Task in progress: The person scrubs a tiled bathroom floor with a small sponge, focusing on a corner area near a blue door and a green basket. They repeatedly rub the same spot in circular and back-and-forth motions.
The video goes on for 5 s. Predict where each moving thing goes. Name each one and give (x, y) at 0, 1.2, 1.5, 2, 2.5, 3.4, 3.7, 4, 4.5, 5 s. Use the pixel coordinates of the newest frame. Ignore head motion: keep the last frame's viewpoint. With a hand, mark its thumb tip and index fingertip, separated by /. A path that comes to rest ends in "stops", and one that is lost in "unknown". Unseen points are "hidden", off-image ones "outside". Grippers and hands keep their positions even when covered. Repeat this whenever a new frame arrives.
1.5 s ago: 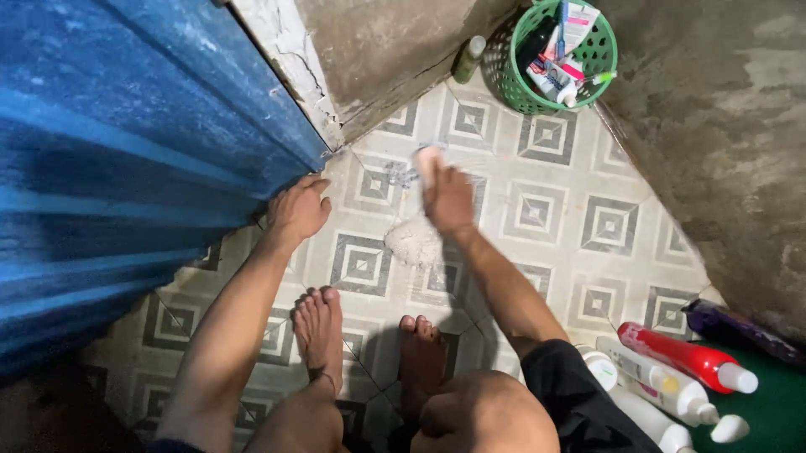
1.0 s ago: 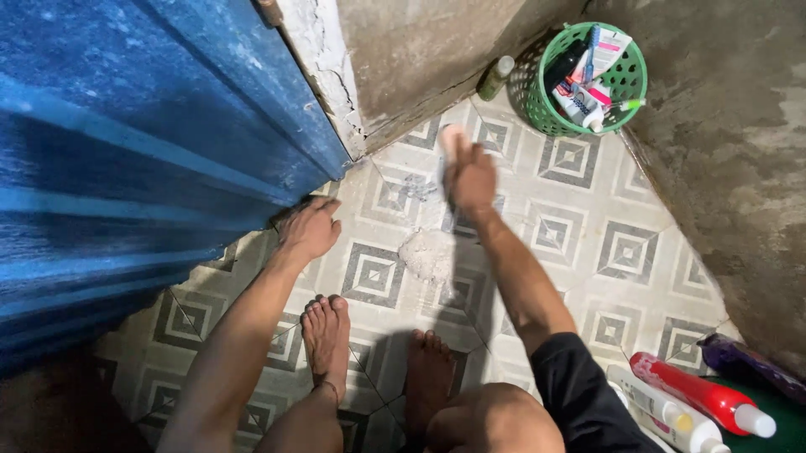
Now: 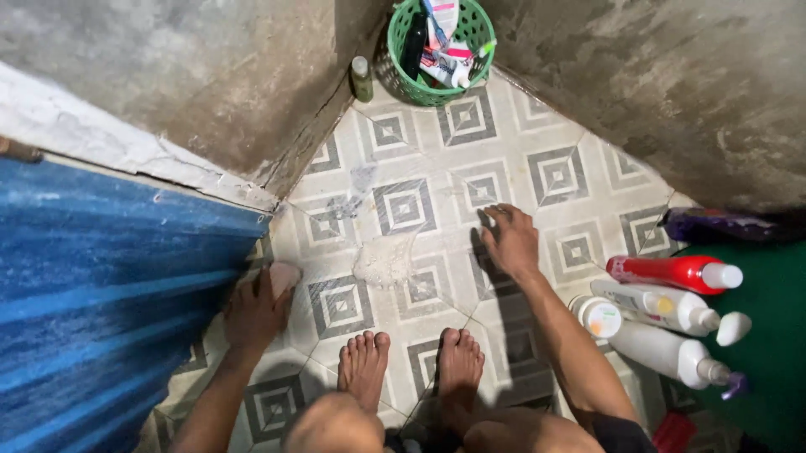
small peach scrubbing sponge: (282, 279) (465, 171) (361, 115) (428, 152) (479, 189) (442, 168) (398, 130) (500, 213) (409, 128) (379, 132)
left hand: (290, 291)/(266, 270) (463, 183)/(455, 152) (374, 128)/(357, 105) (431, 164)/(429, 137) (481, 206)/(481, 178) (443, 179)/(441, 155) (413, 145)/(397, 117) (495, 227)/(508, 201) (418, 143)/(400, 114) (392, 146)/(377, 121)
right hand: (484, 232)/(486, 211) (501, 261)/(504, 246) stops

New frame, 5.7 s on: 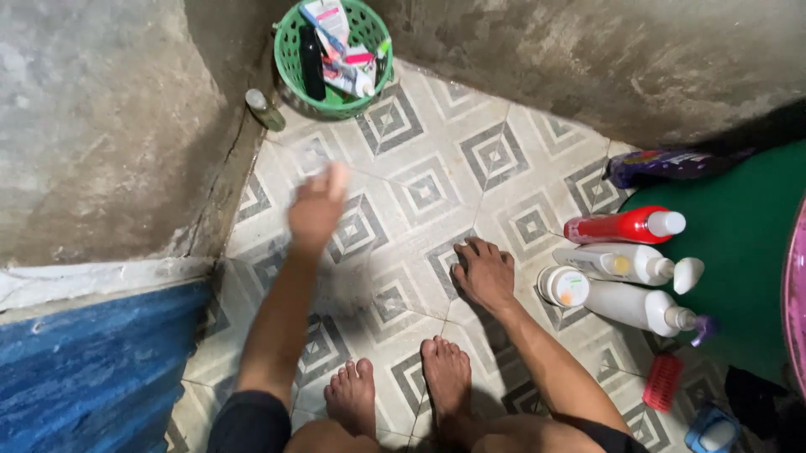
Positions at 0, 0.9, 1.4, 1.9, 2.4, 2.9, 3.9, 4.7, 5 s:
small peach scrubbing sponge: (335, 180) (292, 169) (402, 198) (294, 186) (413, 240) (522, 173) (556, 135) (390, 106) (510, 120)
left hand: (336, 186)/(330, 163) (305, 182)/(283, 156) (408, 214)/(400, 185) (310, 196)/(288, 176) (410, 257)/(414, 219) (299, 220)/(275, 195) stops
right hand: (458, 266)/(456, 248) (456, 269)/(456, 249) (457, 265)/(455, 249) (457, 264)/(456, 249) (427, 261)/(423, 226) (513, 191)/(530, 165) (538, 151)/(560, 136) (390, 135)/(393, 106) (502, 142)/(517, 117)

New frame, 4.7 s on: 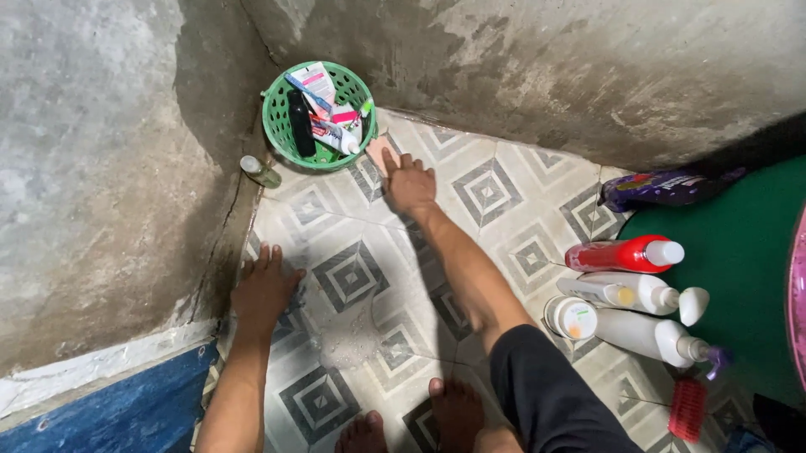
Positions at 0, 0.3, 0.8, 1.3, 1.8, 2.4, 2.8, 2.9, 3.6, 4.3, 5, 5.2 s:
small peach scrubbing sponge: (382, 155) (500, 156) (406, 141) (367, 238) (484, 170) (550, 192) (587, 183) (596, 178) (519, 153) (426, 234) (418, 259) (511, 194)
right hand: (384, 182)/(385, 154) (494, 178)/(507, 152) (406, 172)/(408, 139) (388, 257)/(373, 239) (478, 195)/(487, 170) (532, 206)/(558, 187) (570, 189)/(598, 180) (580, 187)/(608, 181) (499, 168)/(529, 149) (430, 259)/(422, 228) (423, 284)/(416, 254) (502, 212)/(518, 181)

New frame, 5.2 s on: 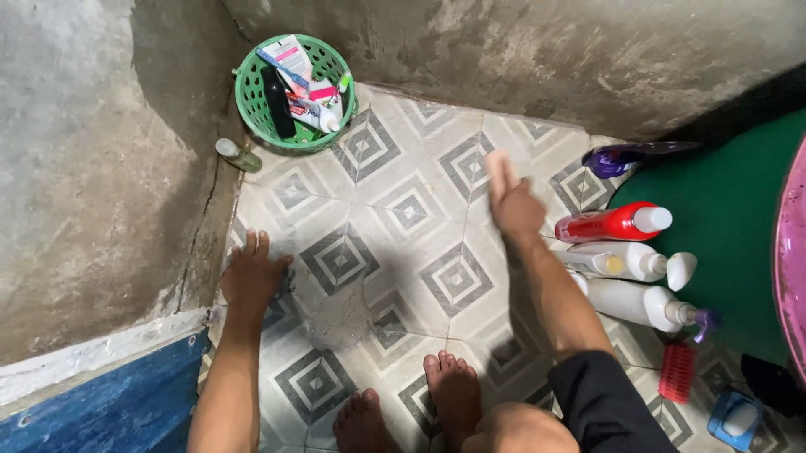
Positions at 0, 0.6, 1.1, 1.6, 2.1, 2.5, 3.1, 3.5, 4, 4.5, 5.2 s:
small peach scrubbing sponge: (499, 170) (452, 199) (499, 178) (550, 162) (401, 196) (533, 186) (542, 181) (540, 174) (536, 172) (407, 221) (424, 229)
right hand: (489, 189)/(505, 157) (443, 229)/(459, 201) (483, 194)/(506, 168) (534, 170)/(565, 155) (396, 220)/(396, 181) (512, 207)/(544, 186) (534, 202)/(554, 171) (532, 194)/(553, 163) (526, 193)/(543, 168) (417, 242)/(407, 213) (418, 255)/(421, 224)

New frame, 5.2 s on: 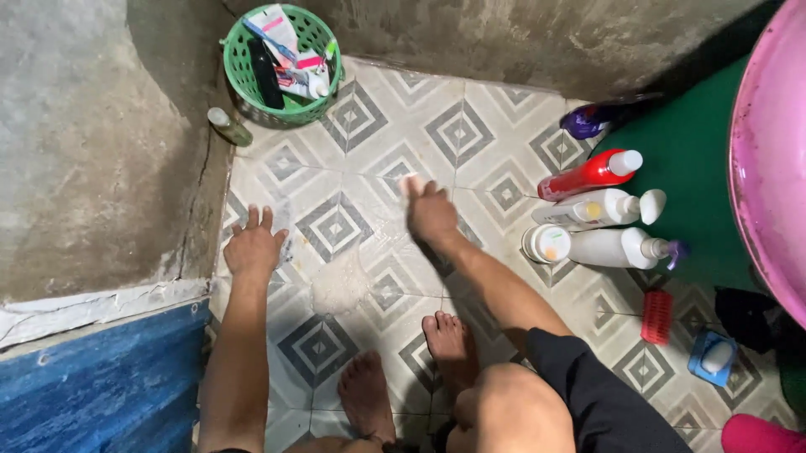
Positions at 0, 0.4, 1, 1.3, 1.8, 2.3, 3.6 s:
small peach scrubbing sponge: (413, 189) (500, 166) (347, 231) (506, 170) (328, 202) (516, 145) (393, 109)
right hand: (409, 213)/(409, 185) (497, 180)/(507, 156) (361, 252)/(345, 226) (497, 183)/(512, 162) (337, 225)/(323, 196) (495, 163)/(507, 138) (400, 119)/(393, 103)

